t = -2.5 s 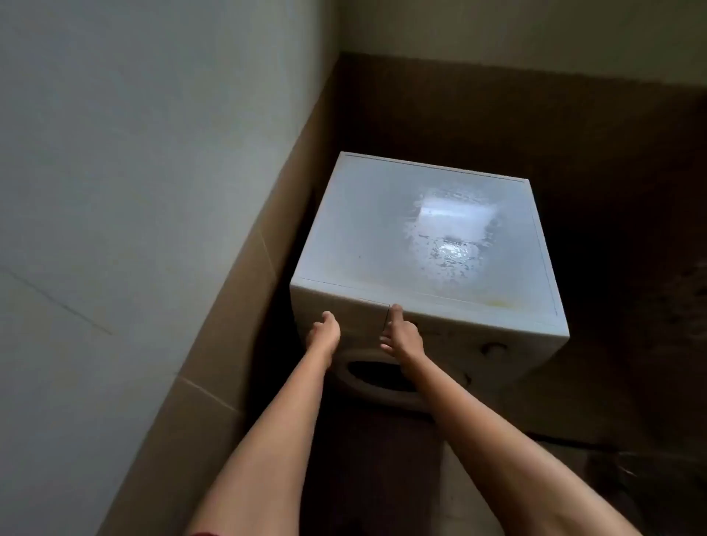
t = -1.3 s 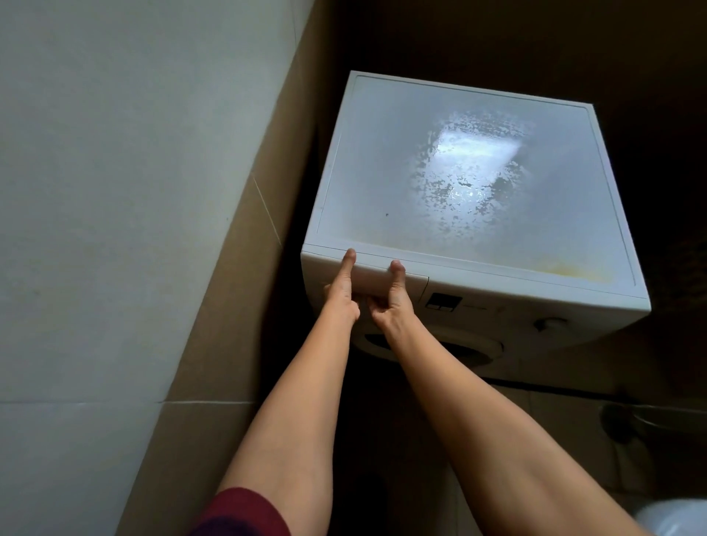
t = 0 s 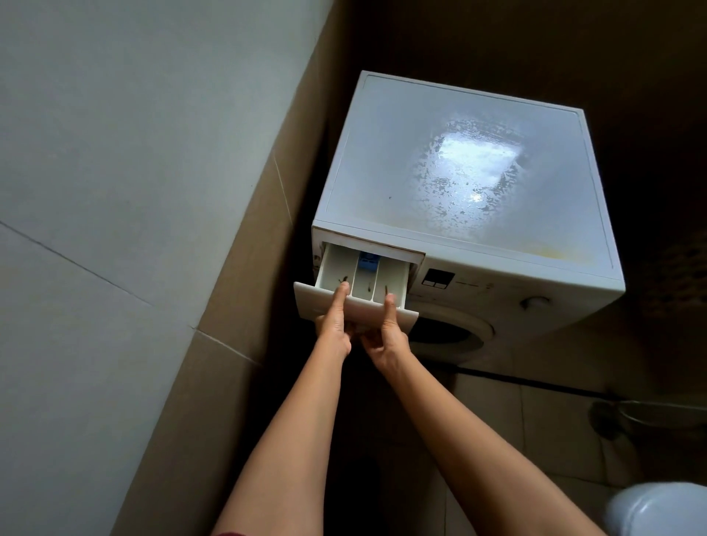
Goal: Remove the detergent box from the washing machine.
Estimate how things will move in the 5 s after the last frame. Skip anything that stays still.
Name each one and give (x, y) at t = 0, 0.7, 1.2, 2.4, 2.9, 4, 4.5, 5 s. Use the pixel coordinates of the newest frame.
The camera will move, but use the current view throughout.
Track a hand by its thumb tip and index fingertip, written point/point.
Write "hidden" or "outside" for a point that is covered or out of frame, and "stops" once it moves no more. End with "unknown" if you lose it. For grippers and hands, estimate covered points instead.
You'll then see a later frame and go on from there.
white detergent drawer with blue insert: (360, 287) (359, 296) (356, 296) (356, 293) (354, 292) (354, 308) (374, 345) (490, 414)
left hand: (352, 287)/(338, 305) (350, 303)/(332, 319) (348, 301)/(335, 317) (354, 303)/(341, 319) (350, 300)/(341, 317) (362, 334)/(351, 344) (373, 371)/(357, 375) (480, 439)/(451, 432)
right hand: (386, 294)/(376, 319) (400, 286)/(423, 288) (399, 294)/(371, 263) (400, 290)/(372, 262) (397, 290)/(371, 261) (396, 315)/(369, 275) (422, 361)/(421, 298) (563, 437)/(600, 393)

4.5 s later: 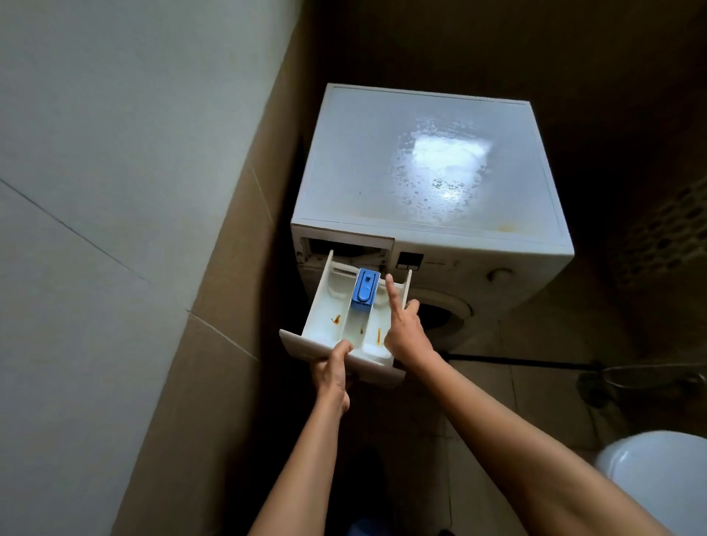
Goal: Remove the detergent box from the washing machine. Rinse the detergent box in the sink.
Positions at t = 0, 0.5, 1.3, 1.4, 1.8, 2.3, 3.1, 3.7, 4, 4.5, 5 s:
white detergent drawer with blue insert: (353, 322) (454, 364) outside outside outside hidden hidden hidden hidden hidden hidden
left hand: (354, 344)/(342, 352) (449, 388)/(427, 390) outside outside outside unknown
right hand: (398, 332)/(390, 274) (521, 379)/(548, 337) outside outside unknown

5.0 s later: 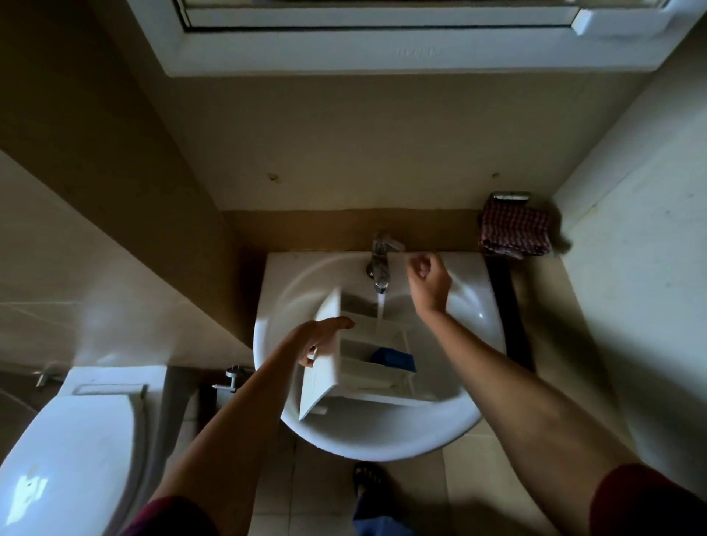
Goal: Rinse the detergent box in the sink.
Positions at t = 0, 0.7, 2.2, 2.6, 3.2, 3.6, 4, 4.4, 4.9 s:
white detergent drawer with blue insert: (360, 358) (363, 359) (378, 363) (377, 357) (382, 360) (382, 352) (384, 354) (384, 355) (377, 348)
left hand: (356, 323)/(326, 335) (346, 323)/(326, 340) (357, 325)/(342, 347) (358, 332)/(338, 344) (351, 337)/(350, 347) (341, 343)/(343, 349) (343, 344)/(344, 350) (345, 344)/(346, 350) (344, 344)/(338, 350)
right hand: (408, 263)/(413, 261) (369, 304)/(362, 303) (370, 337)/(358, 339) (392, 298)/(383, 295) (369, 333)/(353, 336) (382, 295)/(373, 295) (369, 315)/(358, 311) (370, 313)/(361, 309) (376, 295)/(366, 294)

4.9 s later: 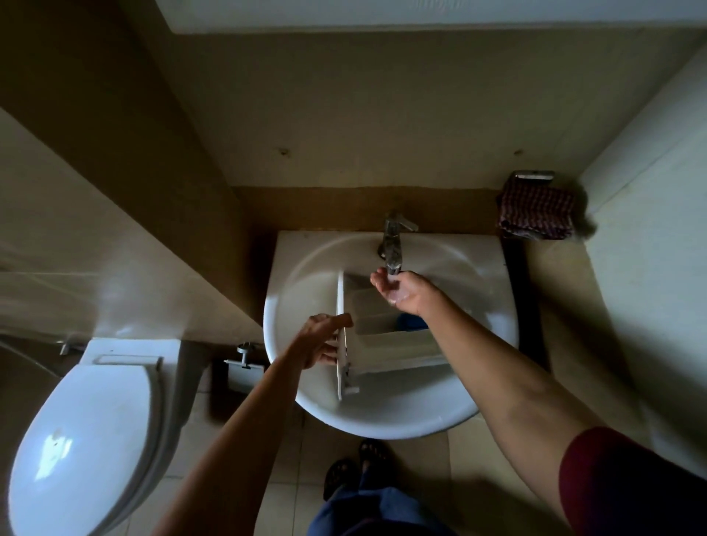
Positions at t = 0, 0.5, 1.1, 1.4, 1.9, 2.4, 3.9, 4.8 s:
white detergent drawer with blue insert: (387, 329) (372, 328) (378, 342) (377, 334) (375, 333) (376, 334) (372, 334) (378, 356)
left hand: (353, 324)/(347, 329) (351, 314)/(331, 309) (362, 316)/(334, 310) (362, 314)/(334, 310) (359, 313)/(333, 311) (361, 313)/(333, 313) (350, 379)/(326, 338) (326, 336)/(320, 353)
right hand: (387, 276)/(376, 274) (385, 285)/(377, 284) (380, 321)/(369, 324) (398, 292)/(388, 293) (377, 297)/(368, 297) (397, 279)/(388, 277) (383, 288)/(374, 285) (399, 269)/(383, 273)

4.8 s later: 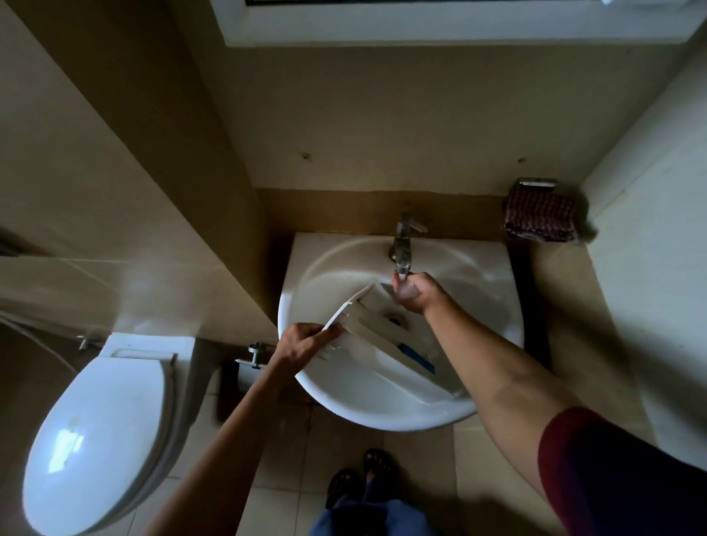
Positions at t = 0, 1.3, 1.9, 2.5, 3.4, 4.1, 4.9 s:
white detergent drawer with blue insert: (387, 347) (399, 340) (399, 310) (397, 308) (402, 329) (395, 329) (391, 331)
left hand: (339, 325)/(332, 343) (369, 285)/(353, 307) (369, 305)/(358, 328) (369, 286)/(367, 328) (358, 270)/(345, 305) (365, 286)/(356, 298) (359, 286)/(357, 305)
right hand: (409, 269)/(393, 273) (404, 282)/(402, 278) (408, 275)/(393, 276) (433, 268)/(448, 258) (434, 283)/(445, 290) (415, 275)/(406, 272) (399, 280)/(395, 275)

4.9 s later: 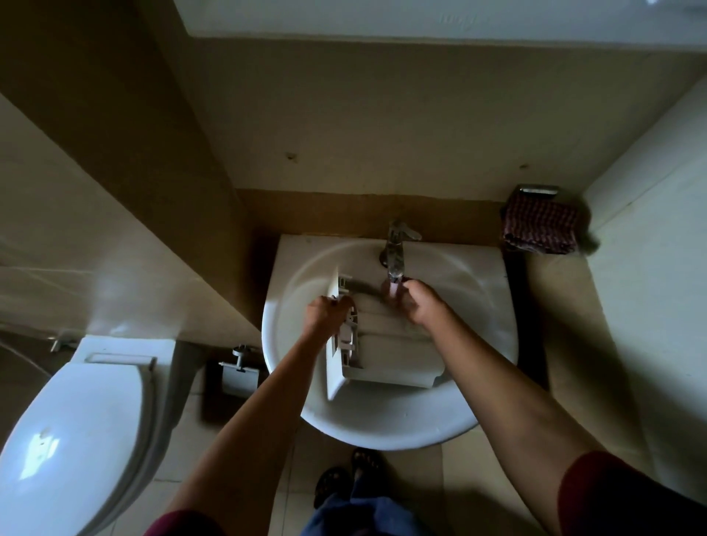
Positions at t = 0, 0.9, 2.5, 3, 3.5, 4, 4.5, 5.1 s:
white detergent drawer with blue insert: (382, 344) (383, 343) (386, 348) (388, 354) (391, 359) (394, 364) (402, 364) (411, 356)
left hand: (348, 295)/(346, 316) (351, 299)/(345, 325) (337, 306)/(341, 305) (342, 307)/(347, 313) unknown
right hand: (391, 289)/(386, 283) (392, 290)/(390, 283) (389, 295)/(382, 297) (386, 293)/(382, 290) (395, 291)/(386, 291) (406, 299)/(393, 294) (419, 287)/(409, 287) (425, 280)/(422, 285)

